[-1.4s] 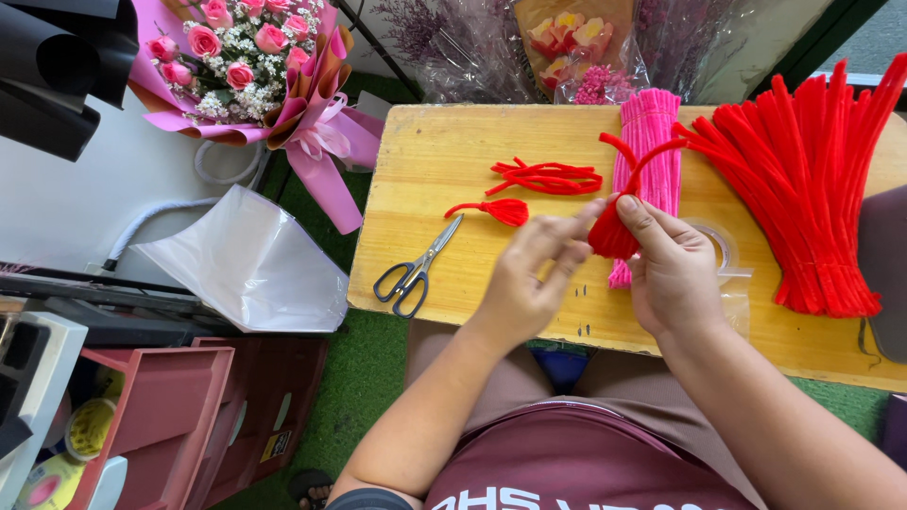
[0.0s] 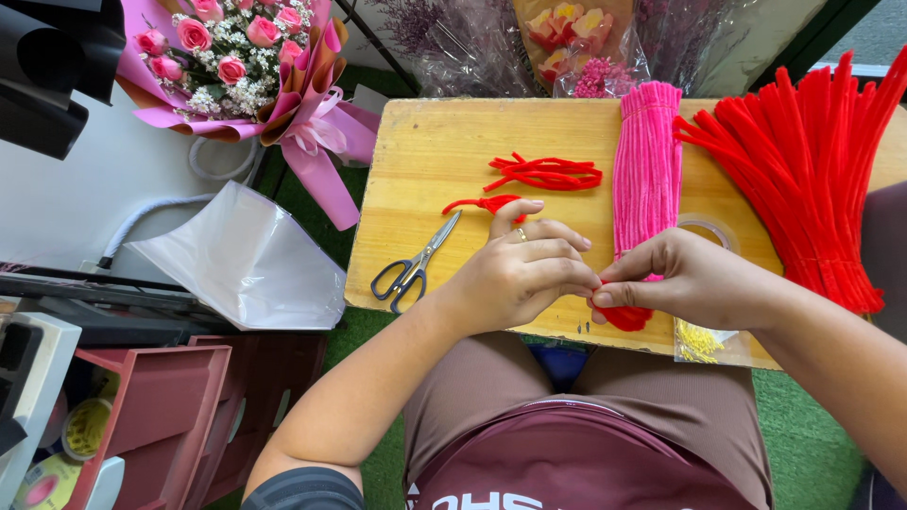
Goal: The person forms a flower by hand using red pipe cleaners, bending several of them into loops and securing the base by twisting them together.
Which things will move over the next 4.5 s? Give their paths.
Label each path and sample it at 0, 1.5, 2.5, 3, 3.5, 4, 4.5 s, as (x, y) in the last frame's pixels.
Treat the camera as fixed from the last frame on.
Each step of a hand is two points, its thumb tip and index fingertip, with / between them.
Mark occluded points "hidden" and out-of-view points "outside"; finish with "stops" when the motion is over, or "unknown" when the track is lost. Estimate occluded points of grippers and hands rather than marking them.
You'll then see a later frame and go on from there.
red pipe cleaner petal: (624, 310) (605, 254) (602, 262) (601, 264) (609, 287) (610, 298) (621, 293)
left hand: (584, 279)/(593, 286) (559, 242)/(569, 248) (567, 253)/(565, 248) (568, 253)/(566, 247) (571, 252)/(586, 265) (566, 260)/(588, 273) (567, 254)/(576, 263)
right hand: (602, 302)/(589, 312) (617, 269)/(595, 250) (646, 243)/(624, 251) (635, 244)/(608, 253) (592, 278)/(587, 278) (590, 291)/(584, 288) (604, 282)/(599, 278)

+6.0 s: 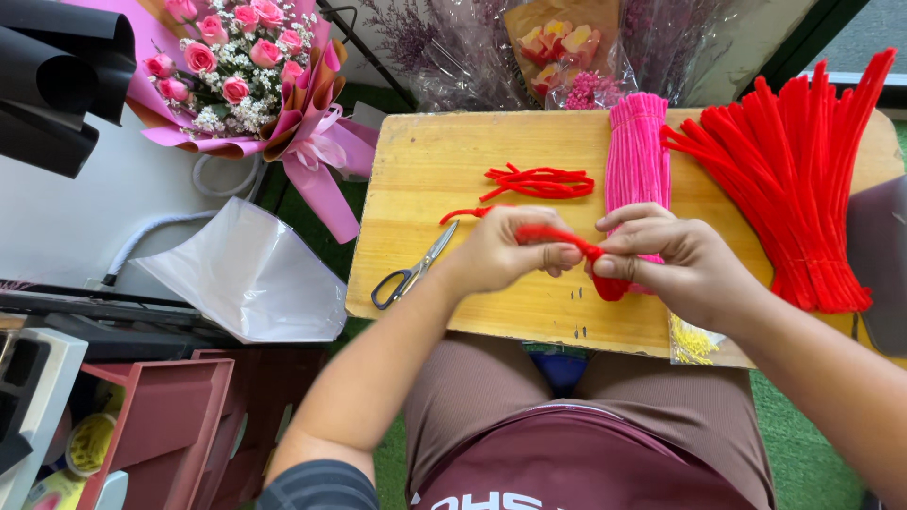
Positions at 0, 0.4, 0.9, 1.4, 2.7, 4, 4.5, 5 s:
red pipe cleaner petal: (608, 279) (611, 277) (605, 297) (622, 289) (604, 279) (584, 185) (578, 217) (578, 225)
left hand: (575, 259)/(580, 254) (584, 249)/(585, 242) (581, 265)/(582, 253) (590, 264)/(591, 253) (570, 268)/(579, 260) (563, 217)/(557, 213) (570, 196)/(569, 182) (572, 194)/(580, 170)
right hand: (603, 272)/(596, 269) (593, 265)/(591, 253) (591, 282)/(584, 286) (604, 266)/(595, 268) (585, 284)/(591, 288) (593, 206)/(585, 195) (568, 223)/(567, 216) (578, 235)/(572, 226)

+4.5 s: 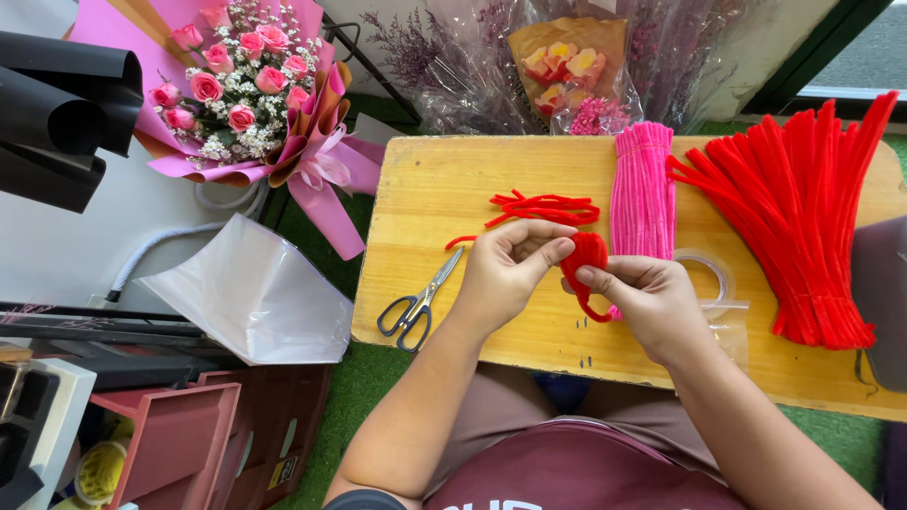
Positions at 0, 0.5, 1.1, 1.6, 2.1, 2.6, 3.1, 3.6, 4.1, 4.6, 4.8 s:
red pipe cleaner petal: (584, 262) (584, 269) (580, 287) (595, 266) (597, 265) (587, 272) (595, 260) (590, 261) (586, 260) (593, 235) (580, 227)
left hand: (576, 244)/(575, 229) (579, 243)/(586, 217) (596, 258)/(598, 251) (595, 240)/(598, 227) (590, 243)/(593, 229) (608, 243)/(604, 246) (586, 239)/(587, 228) (596, 236)/(596, 224) (601, 234)/(599, 220) (551, 172)/(571, 193) (560, 219)/(561, 213)
right hand: (574, 267)/(572, 258) (584, 277)/(578, 266) (594, 277)/(577, 275) (590, 278)/(583, 272) (590, 276)/(582, 270) (579, 282)/(573, 275) (589, 269)/(583, 264) (586, 269)/(579, 264) (582, 266)/(576, 260) (587, 245)/(579, 239) (564, 251)/(568, 231)

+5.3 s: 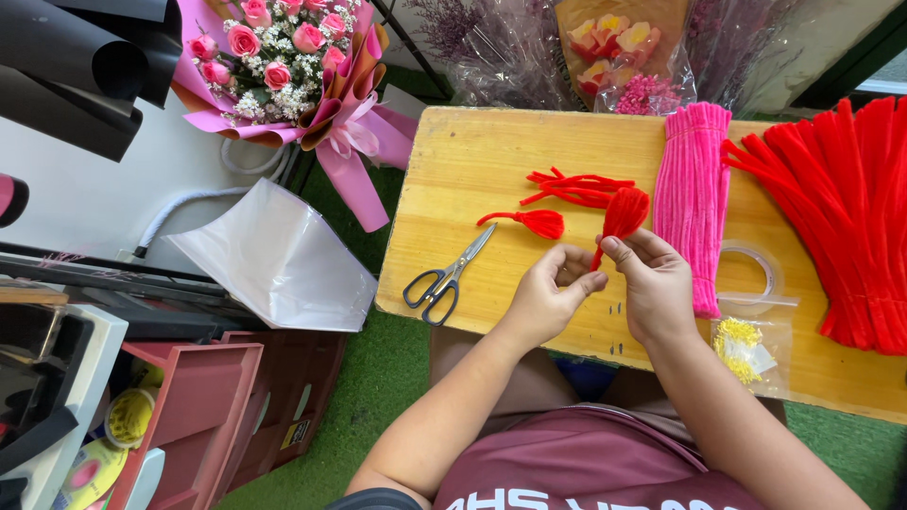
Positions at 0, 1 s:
red pipe cleaner petal: (624, 215) (529, 247)
left hand: (608, 276)/(597, 260) (493, 230)/(490, 226)
right hand: (600, 238)/(612, 220) (585, 287)/(586, 259)

